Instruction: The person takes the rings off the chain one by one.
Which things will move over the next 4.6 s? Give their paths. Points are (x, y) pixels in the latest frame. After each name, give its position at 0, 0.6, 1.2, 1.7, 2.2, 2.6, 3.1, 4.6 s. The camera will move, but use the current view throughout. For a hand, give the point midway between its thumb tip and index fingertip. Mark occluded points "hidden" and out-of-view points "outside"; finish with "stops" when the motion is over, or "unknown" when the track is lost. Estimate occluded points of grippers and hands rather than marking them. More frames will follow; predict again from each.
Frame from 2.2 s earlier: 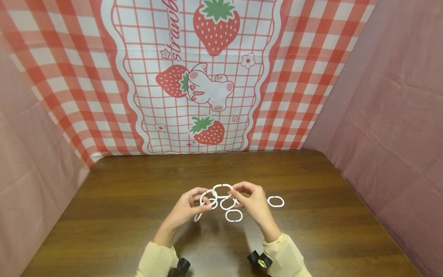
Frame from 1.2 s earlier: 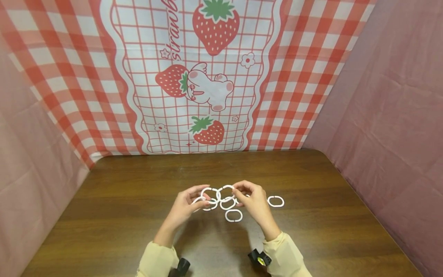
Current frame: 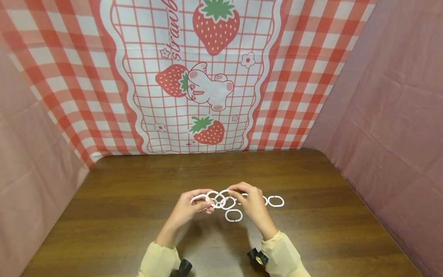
white plastic C-ring: (224, 198) (225, 199) (228, 200) (243, 204) (250, 212) stops
white plastic C-ring: (215, 199) (216, 201) (216, 202) (214, 200) (215, 200) (214, 200) (215, 200) (227, 199)
white plastic C-ring: (200, 200) (200, 201) (201, 201) (200, 201) (200, 201) (200, 201) (200, 201) (213, 198)
right hand: (233, 190) (232, 190) (234, 190) (254, 200) (262, 210) (261, 208) (233, 201) (237, 193)

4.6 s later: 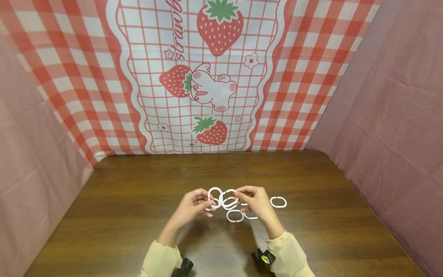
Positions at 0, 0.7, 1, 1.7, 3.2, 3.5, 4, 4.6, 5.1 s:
white plastic C-ring: (215, 198) (215, 197) (214, 197) (216, 200) (221, 206) (221, 206) (221, 207) (222, 208) (223, 210)

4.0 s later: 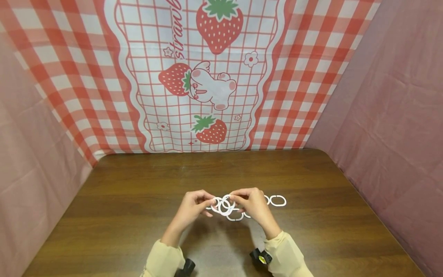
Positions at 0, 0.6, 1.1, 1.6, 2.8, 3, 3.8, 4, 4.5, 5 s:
white plastic C-ring: (228, 203) (229, 203) (228, 204) (229, 204) (246, 197) (253, 197) (269, 207) (269, 209) (271, 211) (272, 213)
white plastic C-ring: (221, 205) (222, 207) (223, 209) (223, 209) (216, 207) (216, 212) (217, 219) stops
left hand: (220, 200) (222, 201) (223, 202) (221, 202) (214, 205) (215, 210) (216, 218) (217, 220) (215, 220) (213, 218)
right hand: (233, 195) (234, 196) (235, 198) (236, 199) (256, 193) (262, 194) (277, 205) (278, 207) (280, 209) (282, 212)

